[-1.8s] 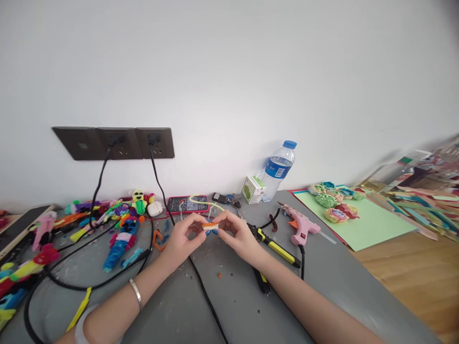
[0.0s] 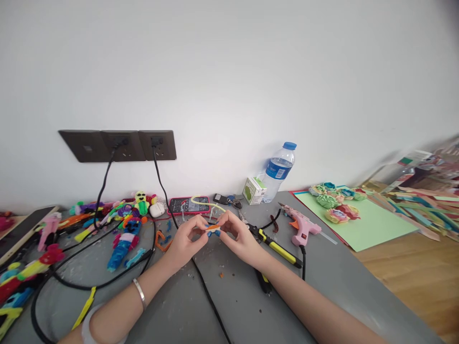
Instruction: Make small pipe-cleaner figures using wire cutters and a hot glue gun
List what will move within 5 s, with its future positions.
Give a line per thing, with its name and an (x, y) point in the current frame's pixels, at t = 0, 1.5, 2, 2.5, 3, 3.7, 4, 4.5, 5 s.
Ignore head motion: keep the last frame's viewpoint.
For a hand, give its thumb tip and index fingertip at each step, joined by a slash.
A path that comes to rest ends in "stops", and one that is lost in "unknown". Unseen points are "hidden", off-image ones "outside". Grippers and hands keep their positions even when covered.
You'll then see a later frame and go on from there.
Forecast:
blue, orange and white pipe-cleaner piece: (213, 229) (222, 249) (221, 250) (222, 253) (222, 251) stops
black pipe cleaner: hidden (210, 223) (210, 223) (209, 223) (207, 219) (213, 218) (219, 215) (220, 216) (211, 224)
left hand: (209, 231)/(203, 234) (215, 252)/(218, 247) (215, 253)/(223, 246) (217, 256)/(222, 250) (217, 254)/(224, 242) (217, 253)/(222, 241) (217, 250)/(222, 240) (216, 251)/(220, 246) (216, 251)/(221, 247)
right hand: (217, 229)/(219, 230) (230, 212)/(223, 217) (230, 212)/(223, 217) (227, 227)/(215, 231) (229, 229)/(213, 228) (224, 233)/(215, 237) (228, 223)/(218, 224) (227, 224)/(216, 219) (228, 223)/(215, 218)

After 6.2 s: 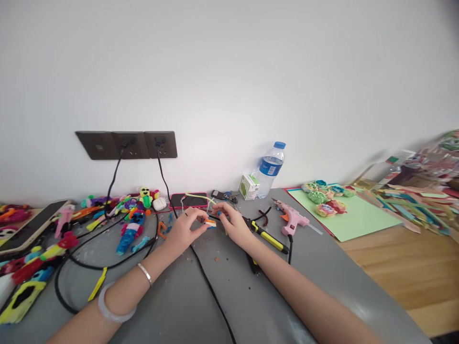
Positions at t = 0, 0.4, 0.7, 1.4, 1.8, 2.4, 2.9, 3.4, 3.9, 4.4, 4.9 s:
blue, orange and white pipe-cleaner piece: (210, 223) (185, 212) (137, 200) (117, 205) (145, 205) (200, 232) (197, 228) stops
orange pipe cleaner: (161, 229) (161, 229) (161, 229) (162, 235) (185, 212) (207, 201) (191, 213) (204, 204) (195, 212) (197, 214) (191, 212)
left hand: (208, 224)/(208, 220) (179, 214)/(179, 213) (136, 202)/(136, 202) (110, 206)/(109, 209) (138, 205)/(136, 205) (199, 228)/(200, 227) (194, 216)/(194, 215) (177, 213)/(180, 209) (191, 214)/(192, 219) (193, 217)/(190, 229) (187, 211)/(187, 220)
right hand: (221, 214)/(213, 210) (222, 213)/(214, 210) (194, 231)/(186, 229) (170, 239)/(169, 242) (189, 212)/(191, 215) (208, 196)/(208, 202) (192, 208)/(192, 211) (204, 198)/(202, 203) (192, 211)/(192, 214) (194, 210)/(196, 212) (194, 209)/(194, 211)

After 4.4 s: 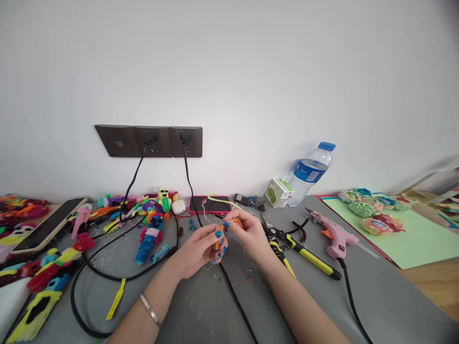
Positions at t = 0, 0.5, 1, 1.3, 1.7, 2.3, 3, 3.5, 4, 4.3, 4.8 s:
orange pipe cleaner: (228, 226) (221, 222) (223, 232) (218, 226) (216, 223) (220, 219) (220, 223) (225, 224) (219, 221) (219, 223) (226, 217)
left hand: (224, 230)/(219, 243) (217, 221)/(216, 232) (223, 227)/(221, 234) (215, 221)/(212, 224) (213, 217)/(210, 219) (215, 221)/(211, 216) (213, 225)/(214, 227) (216, 229)/(216, 234) (214, 225)/(213, 223) (217, 225)/(212, 218) (217, 224)/(217, 220)
right hand: (225, 220)/(225, 222) (225, 219)/(223, 220) (225, 220)/(220, 222) (222, 223)/(215, 226) (222, 224)/(211, 222) (225, 223)/(217, 218) (225, 220)/(216, 221) (231, 215)/(226, 213) (228, 219)/(222, 215) (226, 220)/(225, 221) (240, 210)/(238, 211)

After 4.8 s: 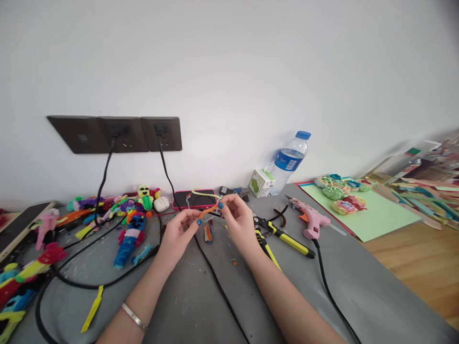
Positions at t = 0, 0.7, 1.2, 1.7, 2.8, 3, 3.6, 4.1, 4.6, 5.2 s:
blue, orange and white pipe-cleaner piece: (208, 233) (208, 233) (208, 233) (208, 233) (208, 233) (208, 233) (206, 227) (205, 218) (199, 220) (202, 225)
orange pipe cleaner: (208, 211) (210, 211) (203, 212) (207, 214) (195, 213) (183, 205) (179, 245) (183, 261) stops
left hand: (200, 219)/(200, 214) (202, 228)/(205, 221) (198, 218)/(201, 219) (204, 225)/(205, 225) (182, 208)/(182, 209) (173, 204)/(170, 206) (190, 218)/(186, 220) (201, 227)/(201, 215) (199, 223)/(201, 216) (199, 229)/(200, 222)
right hand: (222, 204)/(220, 205) (225, 200)/(219, 200) (213, 211)/(212, 212) (217, 209)/(217, 212) (206, 218)/(201, 221) (211, 212)/(204, 218) (206, 227)/(207, 223) (208, 219)/(204, 208) (217, 211)/(210, 207) (74, 226)/(71, 228)

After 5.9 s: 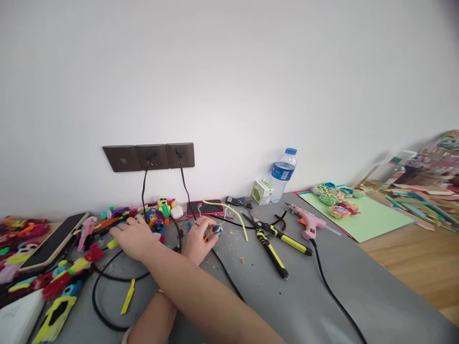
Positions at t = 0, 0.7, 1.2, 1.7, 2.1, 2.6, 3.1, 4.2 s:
blue, orange and white pipe-cleaner piece: (217, 229) (212, 222) (217, 221) (219, 223) (218, 222) (216, 226) (212, 224) (234, 234)
yellow and pink pipe-cleaner figure piece: (113, 244) (222, 199) (230, 210) (229, 213) (229, 212) (225, 216) (224, 216) (238, 241)
left hand: (213, 233)/(217, 229) (210, 225)/(213, 216) (215, 223)/(215, 220) (217, 227)/(216, 222) (216, 227)/(215, 223) (215, 228)/(215, 225) (212, 227)/(214, 220) (235, 237)/(233, 229)
right hand: (117, 235)/(113, 233) (220, 203)/(215, 200) (231, 202)/(231, 207) (229, 206)/(230, 212) (229, 207)/(230, 212) (224, 212)/(226, 217) (224, 217)/(221, 217) (307, 226)/(314, 235)

